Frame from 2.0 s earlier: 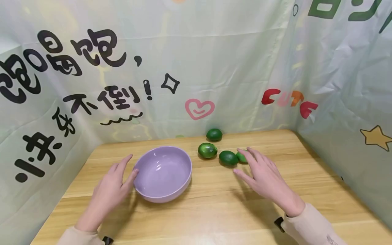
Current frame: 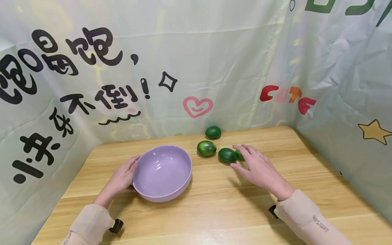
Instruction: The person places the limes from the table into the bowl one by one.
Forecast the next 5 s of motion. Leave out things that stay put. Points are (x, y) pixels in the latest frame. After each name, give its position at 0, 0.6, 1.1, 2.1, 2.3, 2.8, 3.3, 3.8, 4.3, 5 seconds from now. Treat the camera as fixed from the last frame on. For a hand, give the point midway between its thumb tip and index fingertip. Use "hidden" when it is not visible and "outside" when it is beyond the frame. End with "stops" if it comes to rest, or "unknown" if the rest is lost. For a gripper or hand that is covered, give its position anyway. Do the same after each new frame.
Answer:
purple bowl: (162, 174) (167, 177) (169, 178) (174, 182) (175, 183) (179, 187) (182, 190) stops
left hand: (143, 160) (147, 163) (149, 164) (153, 166) (154, 167) (158, 169) (161, 171) (160, 178) stops
right hand: (235, 156) (225, 160) (209, 170) (207, 175) (208, 177) (214, 182) (217, 185) (228, 176) (241, 160) (243, 151)

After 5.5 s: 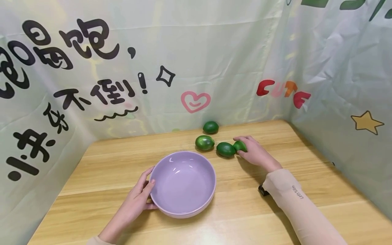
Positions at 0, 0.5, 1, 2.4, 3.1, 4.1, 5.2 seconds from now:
light green lime: (241, 147) (241, 147) (243, 149) (245, 155) (235, 165) (215, 179) (197, 177)
right hand: (239, 145) (241, 146) (243, 148) (245, 155) (234, 167) (215, 182) (198, 181)

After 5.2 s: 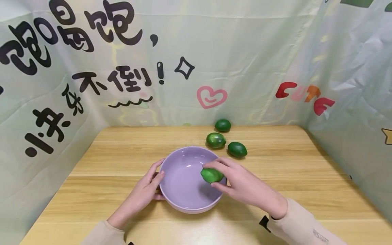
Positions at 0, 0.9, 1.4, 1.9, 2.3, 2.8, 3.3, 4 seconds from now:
light green lime: (212, 175) (205, 176) (204, 179) (203, 180) (203, 181) (203, 182) stops
right hand: (211, 178) (204, 179) (203, 182) (202, 183) (202, 184) (202, 185) (202, 184) (209, 169)

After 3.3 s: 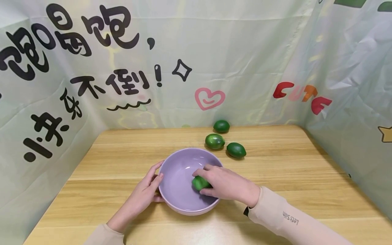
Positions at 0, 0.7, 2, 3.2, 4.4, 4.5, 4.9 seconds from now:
right hand: (201, 186) (207, 171) (228, 150) (232, 149) stops

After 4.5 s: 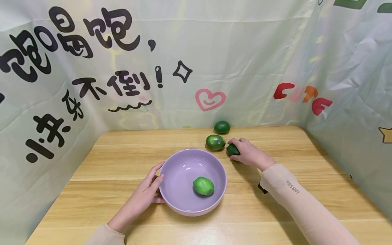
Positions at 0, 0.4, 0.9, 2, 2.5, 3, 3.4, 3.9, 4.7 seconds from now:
dark green lime: (234, 151) (235, 151) (236, 151) (240, 149) (240, 149) (238, 149) (235, 151) (232, 152) (226, 156)
right hand: (232, 151) (233, 150) (234, 151) (237, 149) (237, 149) (234, 150) (232, 151) (228, 154) (222, 158)

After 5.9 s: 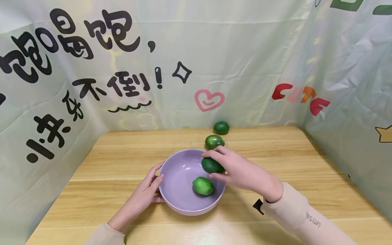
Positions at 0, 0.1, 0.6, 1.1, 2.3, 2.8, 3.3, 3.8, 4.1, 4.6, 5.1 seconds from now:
dark green lime: (213, 165) (212, 166) (206, 172) (199, 178) (188, 190) (184, 194) (183, 196) stops
right hand: (209, 168) (208, 170) (201, 176) (195, 182) (184, 194) (180, 198) (180, 200) (180, 201) (181, 201) (181, 200) (183, 193)

